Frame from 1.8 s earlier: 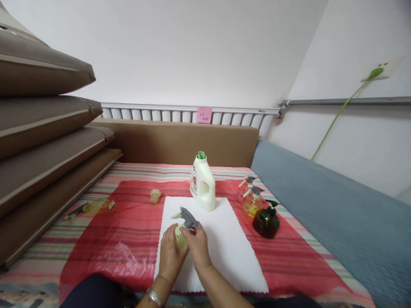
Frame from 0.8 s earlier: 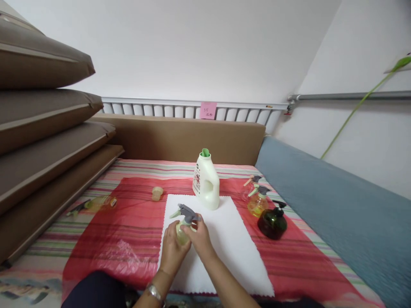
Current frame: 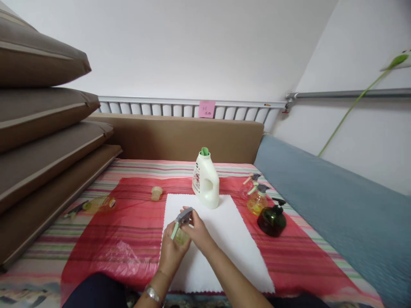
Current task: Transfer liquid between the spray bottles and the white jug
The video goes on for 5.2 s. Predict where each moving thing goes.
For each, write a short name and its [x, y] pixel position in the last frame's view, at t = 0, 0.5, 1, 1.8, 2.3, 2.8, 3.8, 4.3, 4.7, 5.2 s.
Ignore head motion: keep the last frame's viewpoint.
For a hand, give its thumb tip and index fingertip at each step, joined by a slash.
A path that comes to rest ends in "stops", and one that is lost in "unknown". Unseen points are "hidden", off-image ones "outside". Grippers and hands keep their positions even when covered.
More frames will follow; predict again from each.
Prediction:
yellow-green translucent spray bottle: [180, 237] [181, 232] [180, 233] [177, 239] [183, 229] [181, 229] stops
grey trigger spray head with tube: [184, 217] [187, 218] [222, 176] [170, 206] stops
white jug with green spout: [205, 180] [205, 180] [205, 180] [205, 180] [205, 180] [206, 181] [237, 234] [233, 231] [231, 231] [230, 227]
left hand: [188, 235]/[182, 220] [186, 234]/[180, 221] [185, 238]/[179, 221] [180, 247]/[178, 222] [187, 235]/[183, 215] [182, 236]/[179, 217] [180, 238]/[176, 216] [181, 239]/[178, 216] stops
right hand: [182, 224]/[183, 212] [180, 225]/[184, 218] [208, 186]/[211, 183] [174, 202]/[176, 203] [217, 188]/[223, 183] [210, 178]/[213, 178] [237, 224]/[239, 218] [234, 224]/[238, 217] [230, 223]/[235, 215] [228, 221]/[232, 209]

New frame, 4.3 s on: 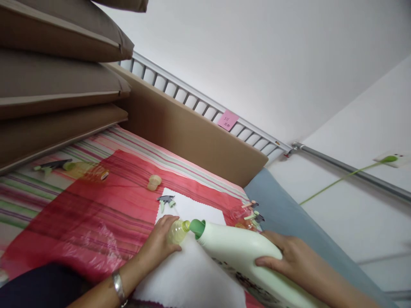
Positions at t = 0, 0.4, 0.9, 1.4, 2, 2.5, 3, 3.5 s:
white jug with green spout: [247, 259] [249, 261] [249, 256] [248, 253] stops
right hand: [256, 255]/[256, 246] [257, 254]/[257, 245] [256, 252]/[255, 237] stops

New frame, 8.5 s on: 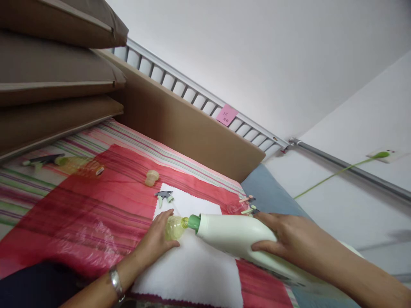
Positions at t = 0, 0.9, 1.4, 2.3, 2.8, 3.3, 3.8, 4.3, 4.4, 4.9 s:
yellow-green translucent spray bottle: [175, 227] [155, 207] [157, 216] [165, 226] [170, 231] [173, 229] [172, 230] [171, 230] [171, 230] [174, 234]
grey trigger spray head with tube: [164, 195] [164, 195] [164, 195] [166, 192] [170, 190] [235, 190] [219, 190] [188, 211] [188, 211] [192, 215]
white jug with green spout: hidden [240, 233] [207, 184] stops
left hand: [176, 241]/[175, 211] [163, 210]/[158, 192] [163, 219]/[158, 199] unknown

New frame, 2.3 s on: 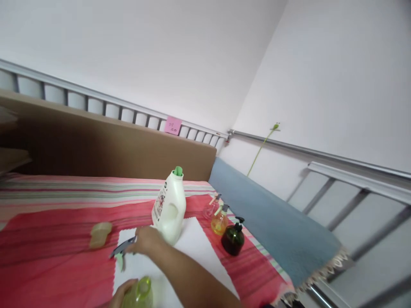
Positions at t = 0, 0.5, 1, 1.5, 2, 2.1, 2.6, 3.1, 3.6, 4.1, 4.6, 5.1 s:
yellow-green translucent spray bottle: [130, 304] [140, 305] [143, 299] [142, 302] [140, 303] [139, 304] outside outside outside outside outside outside
grey trigger spray head with tube: [123, 248] [128, 242] [181, 228] [167, 234] [145, 275] [146, 275] [154, 274] [211, 288] [226, 287] [192, 273] [180, 266] [188, 288]
right hand: [124, 253]/[134, 239] [131, 239]/[135, 235] [180, 235]/[179, 221] [168, 243]/[170, 230] [145, 286]/[146, 267] [146, 285]/[146, 268] [145, 301]/[152, 274] outside/[194, 283] outside/[207, 287] outside/[195, 278] outside outside

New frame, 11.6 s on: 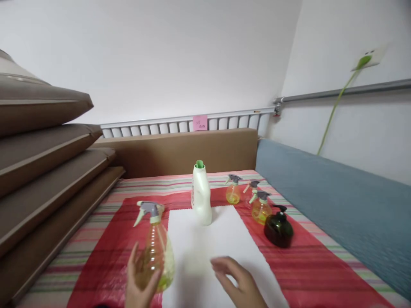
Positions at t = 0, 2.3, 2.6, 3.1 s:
yellow spray bottle with grey trigger: [156, 257] [189, 271] [195, 286] [199, 270]
left hand: [150, 261]/[132, 244] [198, 281]/[179, 253] [180, 263]/[186, 240] [191, 266]/[180, 236]

